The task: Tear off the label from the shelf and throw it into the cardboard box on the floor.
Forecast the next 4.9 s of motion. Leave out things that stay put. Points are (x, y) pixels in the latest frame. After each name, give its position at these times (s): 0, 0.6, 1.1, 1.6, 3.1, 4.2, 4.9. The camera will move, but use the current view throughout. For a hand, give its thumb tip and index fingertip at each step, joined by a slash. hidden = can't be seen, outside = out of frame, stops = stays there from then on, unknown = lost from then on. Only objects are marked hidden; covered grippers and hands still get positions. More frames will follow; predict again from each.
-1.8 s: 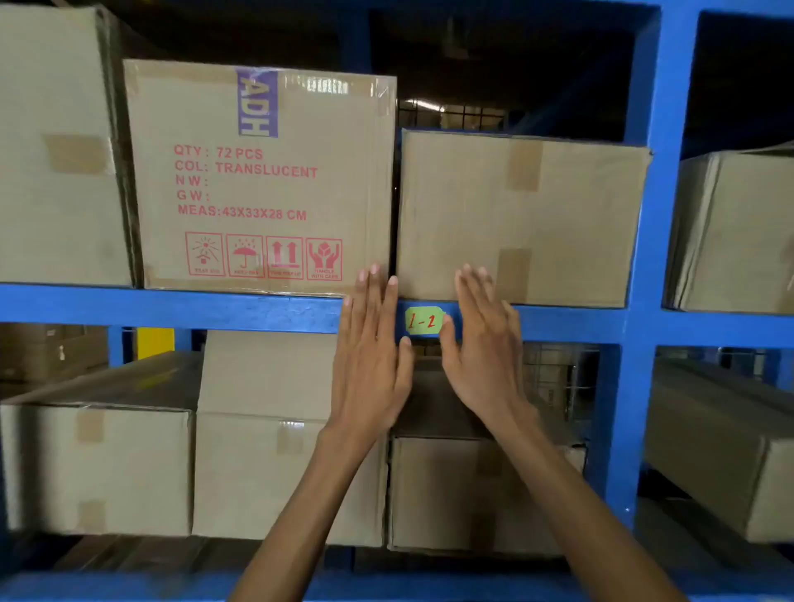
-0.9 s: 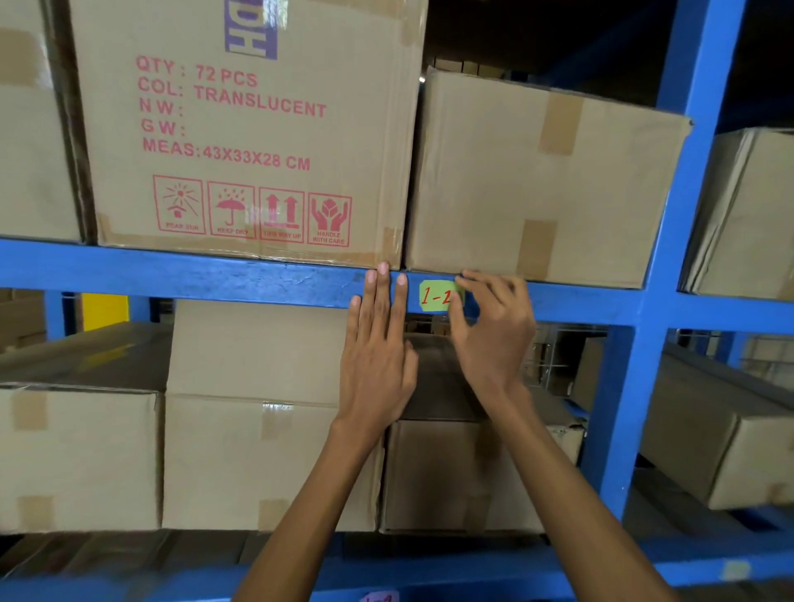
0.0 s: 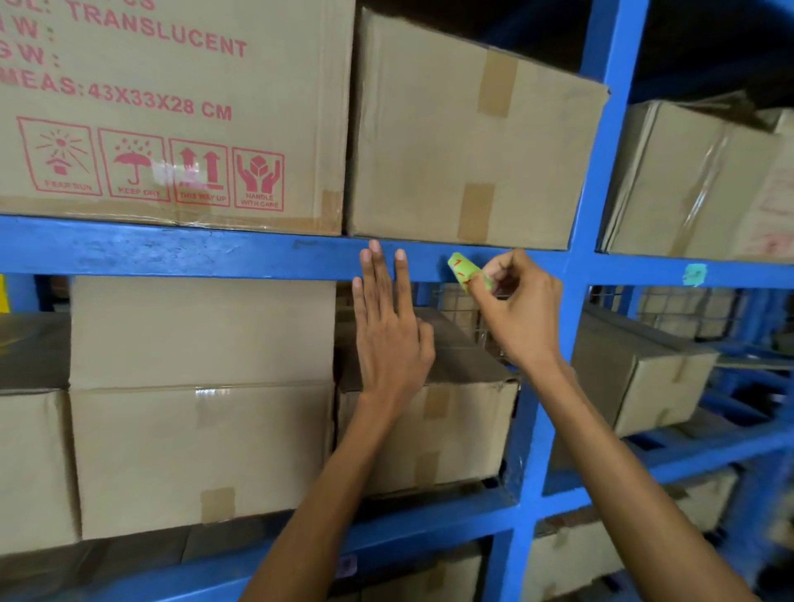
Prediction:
lime green 1-2 label: (466, 271) (622, 288) (619, 442) outside outside stops
left hand: (411, 321)/(390, 253) (577, 312)/(564, 257) (565, 417)/(563, 365) outside/(524, 549) outside outside/(286, 579) outside/(281, 568)
right hand: (469, 264)/(488, 282) (632, 291)/(648, 275) (643, 441)/(641, 443) outside outside (358, 578)/(360, 541) (354, 574)/(358, 570)

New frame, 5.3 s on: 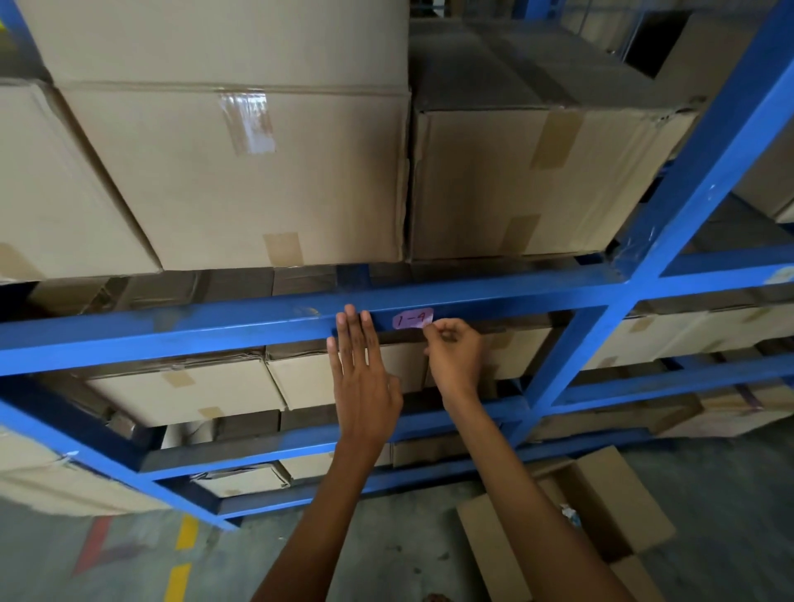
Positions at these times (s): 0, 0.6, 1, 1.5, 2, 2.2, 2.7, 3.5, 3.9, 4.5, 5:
purple 1-4 label: (413, 319) (483, 323) (609, 323) (671, 355) (628, 420) (584, 453) (530, 516) stops
left hand: (386, 375)/(356, 316) (428, 369)/(382, 319) (538, 345)/(477, 309) (617, 351)/(597, 298) (601, 381)/(605, 330) (576, 413)/(580, 363) (515, 469)/(521, 434) (544, 480)/(541, 443) (662, 430)/(666, 372) outside outside
right hand: (428, 326)/(427, 327) (496, 336)/(503, 341) (617, 337)/(630, 332) (677, 364)/(687, 360) (637, 414)/(639, 424) (595, 458)/(595, 461) (537, 518)/(540, 524) (554, 512)/(562, 505) (708, 420)/(725, 397) outside outside

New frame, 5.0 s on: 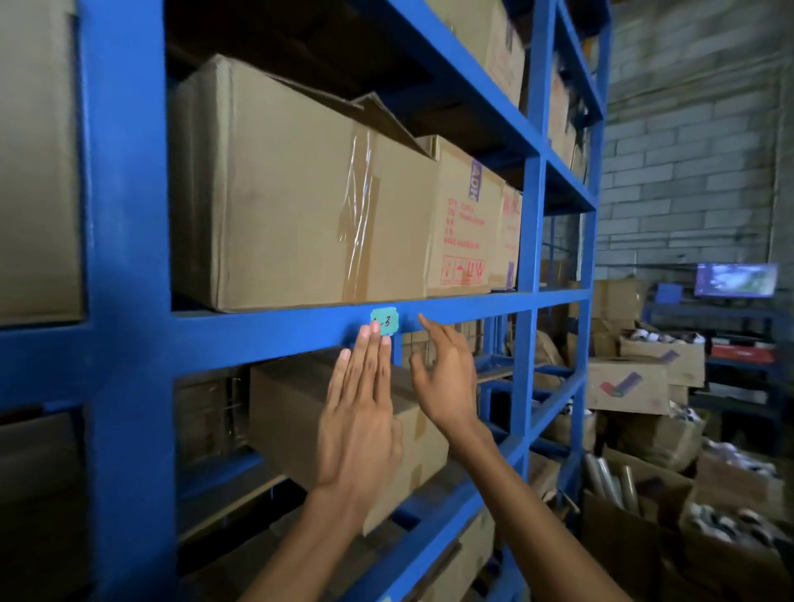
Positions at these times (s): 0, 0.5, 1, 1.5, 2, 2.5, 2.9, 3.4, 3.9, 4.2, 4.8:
teal 1-3 label: (385, 321) (385, 321) (382, 321) (381, 323) (380, 323) (331, 352) (265, 453) outside outside outside outside
left hand: (389, 402)/(372, 332) (371, 375)/(348, 311) (365, 375)/(350, 313) (367, 377)/(350, 313) (350, 386)/(333, 317) (263, 412)/(221, 321) (200, 529)/(148, 426) outside outside outside outside
right hand: (419, 349)/(423, 317) (400, 321)/(405, 304) (396, 314)/(396, 314) (394, 315)/(397, 319) (392, 322)/(392, 322) (345, 354)/(343, 353) (278, 456)/(274, 456) outside outside outside outside

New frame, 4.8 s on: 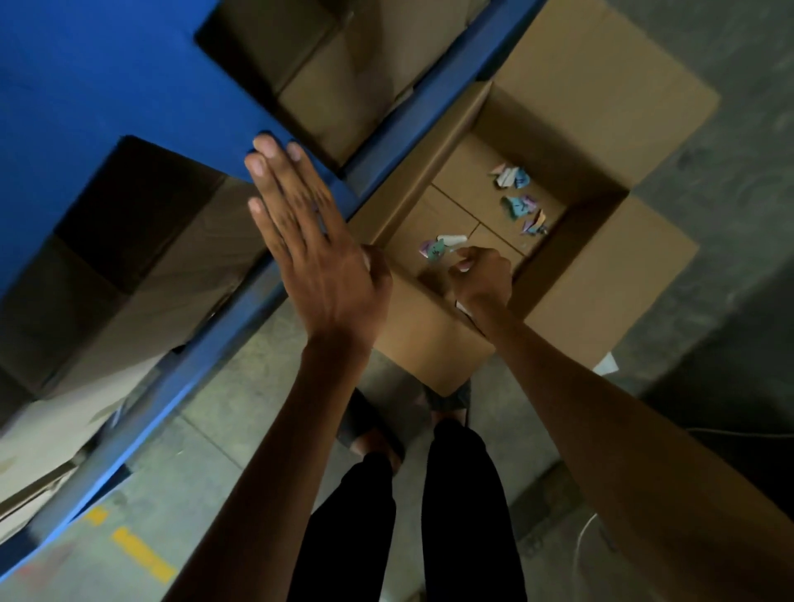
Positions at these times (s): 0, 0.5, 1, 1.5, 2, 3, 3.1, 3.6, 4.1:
left hand: (352, 245)/(282, 158) (451, 254)/(367, 91) unknown
right hand: (461, 259)/(462, 257) (537, 176)/(534, 144) unknown

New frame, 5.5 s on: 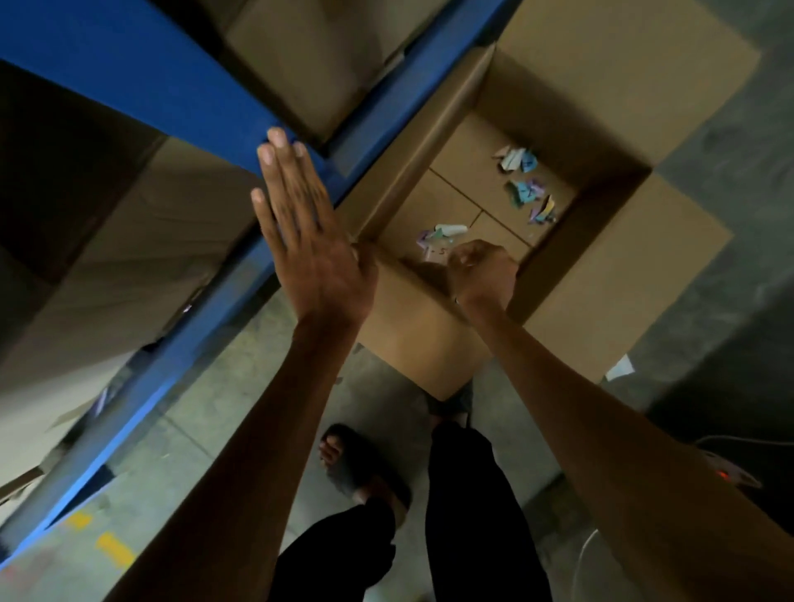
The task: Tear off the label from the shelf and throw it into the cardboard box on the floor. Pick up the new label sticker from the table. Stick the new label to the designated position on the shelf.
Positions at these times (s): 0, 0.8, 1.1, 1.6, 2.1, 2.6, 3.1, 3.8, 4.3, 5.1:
beige 1-5 label: (438, 252) (468, 245) (486, 250) hidden hidden hidden hidden hidden hidden hidden
left hand: (352, 237)/(289, 148) (362, 243)/(312, 159) (412, 302)/(385, 197) unknown
right hand: (458, 251)/(456, 246) (474, 253)/(477, 246) (512, 295)/(540, 253) unknown

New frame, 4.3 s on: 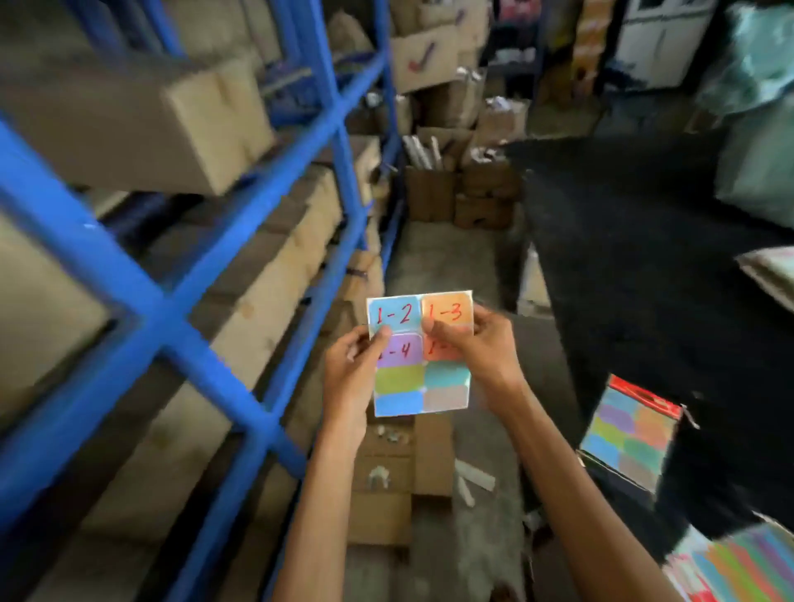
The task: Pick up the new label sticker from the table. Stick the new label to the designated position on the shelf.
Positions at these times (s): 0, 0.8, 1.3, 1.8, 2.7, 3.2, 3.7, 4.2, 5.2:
numbered multicolor sticker sheet: (421, 354) outside outside outside outside outside outside outside outside
light blue 1-2 label: (395, 314) outside outside hidden outside outside hidden hidden hidden
left hand: (388, 331)/(393, 331) outside outside unknown
right hand: (427, 325)/(432, 321) outside outside unknown

